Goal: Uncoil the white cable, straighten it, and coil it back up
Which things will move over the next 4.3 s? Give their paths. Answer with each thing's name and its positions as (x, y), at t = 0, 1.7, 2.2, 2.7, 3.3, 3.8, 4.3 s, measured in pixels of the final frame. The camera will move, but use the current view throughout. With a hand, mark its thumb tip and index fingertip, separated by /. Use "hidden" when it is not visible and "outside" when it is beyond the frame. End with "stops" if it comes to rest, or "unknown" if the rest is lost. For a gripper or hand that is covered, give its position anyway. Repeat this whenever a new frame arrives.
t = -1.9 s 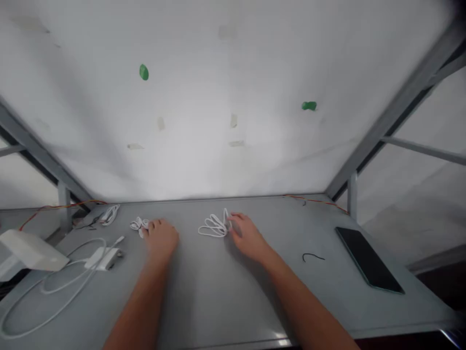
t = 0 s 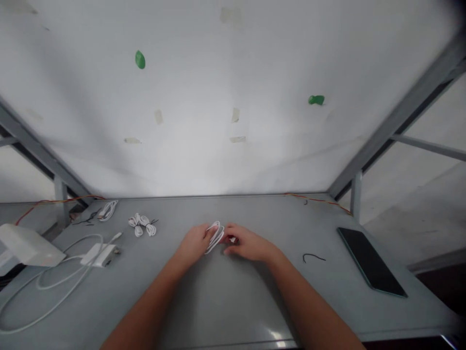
white cable: (215, 237) (224, 220) (224, 242) (223, 244) (222, 243) (224, 240) (235, 225)
left hand: (216, 226)/(210, 240) (110, 201)/(106, 203) (150, 199)/(149, 201) (218, 226)/(220, 227) (219, 227)/(221, 228) (199, 211)/(200, 211) (203, 227)/(200, 207)
right hand: (224, 253)/(222, 246) (356, 214)/(352, 212) (314, 197)/(311, 195) (230, 228)/(228, 227) (227, 228)/(228, 226) (243, 214)/(246, 213) (273, 216)/(279, 216)

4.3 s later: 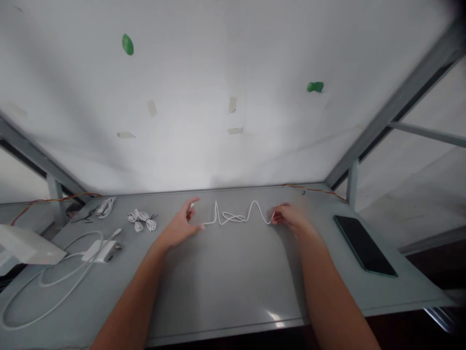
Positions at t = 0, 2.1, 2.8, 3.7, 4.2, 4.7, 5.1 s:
white cable: (234, 217) (210, 212) (206, 212) (214, 221) (207, 213) (210, 215) (225, 220)
right hand: (272, 207)/(278, 206) (242, 212)/(246, 219) (241, 206)/(244, 213) (227, 222)/(221, 217) (226, 217)/(225, 216) (221, 223)/(224, 221) (224, 221)/(223, 213)

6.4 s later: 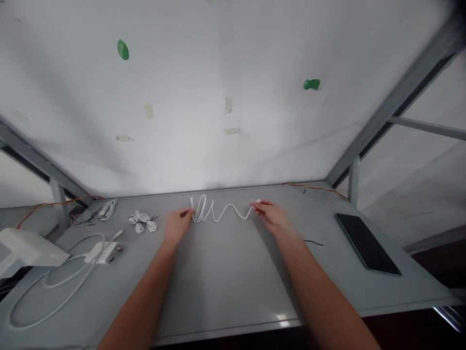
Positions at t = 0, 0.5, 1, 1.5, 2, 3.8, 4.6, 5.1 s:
white cable: (217, 212) (224, 208) (218, 206) (217, 214) (226, 229) (221, 214) (218, 211) (216, 214)
left hand: (194, 210)/(196, 213) (139, 203)/(126, 200) (217, 218)/(219, 220) (184, 204)/(185, 213) (223, 221)/(224, 228) (211, 209)/(218, 217) (209, 206)/(214, 218) (207, 208)/(211, 217)
right hand: (250, 201)/(257, 202) (317, 188)/(325, 194) (231, 221)/(230, 218) (253, 203)/(259, 201) (220, 234)/(224, 225) (221, 214)/(222, 219) (218, 215)/(215, 216) (217, 222)/(213, 224)

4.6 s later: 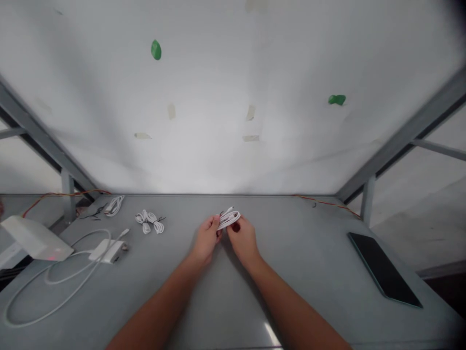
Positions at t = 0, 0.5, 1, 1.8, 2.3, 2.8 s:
white cable: (229, 219) (226, 221) (225, 222) (221, 228) (219, 223) (222, 229)
left hand: (222, 213)/(224, 225) (217, 214)/(220, 224) (221, 226)/(224, 231) (224, 224)/(220, 228) (225, 229)/(225, 226) (228, 225)/(224, 234)
right hand: (228, 223)/(225, 223) (227, 229)/(222, 231) (231, 230)/(220, 232) (227, 227)/(218, 227) (227, 228)/(225, 231) (229, 231)/(227, 236)

